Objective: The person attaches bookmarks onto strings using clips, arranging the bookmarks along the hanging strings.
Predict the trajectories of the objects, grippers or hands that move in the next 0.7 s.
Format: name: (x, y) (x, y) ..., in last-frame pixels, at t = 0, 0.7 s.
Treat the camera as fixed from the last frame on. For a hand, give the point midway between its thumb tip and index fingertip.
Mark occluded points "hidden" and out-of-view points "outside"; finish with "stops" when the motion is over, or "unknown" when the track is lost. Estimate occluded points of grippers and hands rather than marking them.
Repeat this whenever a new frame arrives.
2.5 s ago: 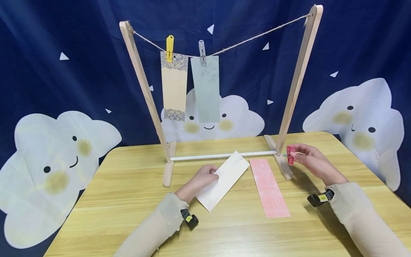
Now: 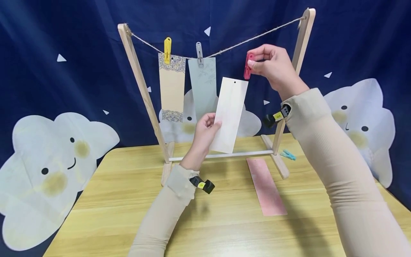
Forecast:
white bookmark: (229, 116) (230, 106)
red clip: (249, 66) (242, 29)
right hand: (248, 58) (243, 20)

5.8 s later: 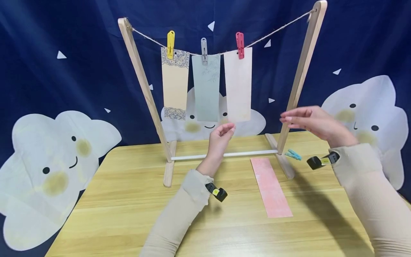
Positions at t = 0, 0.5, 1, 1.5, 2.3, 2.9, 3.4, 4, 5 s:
pink bookmark: (271, 187) (271, 187) (271, 187) (271, 187) (272, 187) (265, 186) (259, 182) (255, 181) (258, 164)
light blue clip: (293, 155) (293, 155) (293, 155) (293, 155) (291, 153) (291, 152) (293, 152) (299, 143) (292, 132)

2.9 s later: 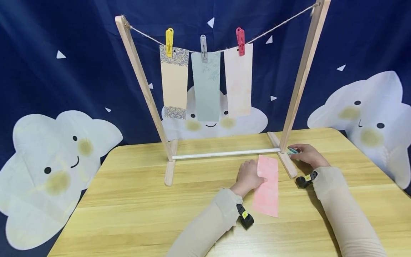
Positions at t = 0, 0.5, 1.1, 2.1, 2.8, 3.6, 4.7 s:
pink bookmark: (267, 186) (261, 182) (257, 180) (259, 163) (264, 139) (268, 111) (268, 95)
light blue clip: (293, 151) (295, 150) (302, 142) (294, 131) (281, 100) (279, 55) (280, 12)
left hand: (261, 175) (259, 175) (255, 169) (257, 152) (256, 130) (257, 104) (257, 89)
right hand: (289, 152) (290, 151) (299, 136) (295, 125) (279, 92) (280, 45) outside

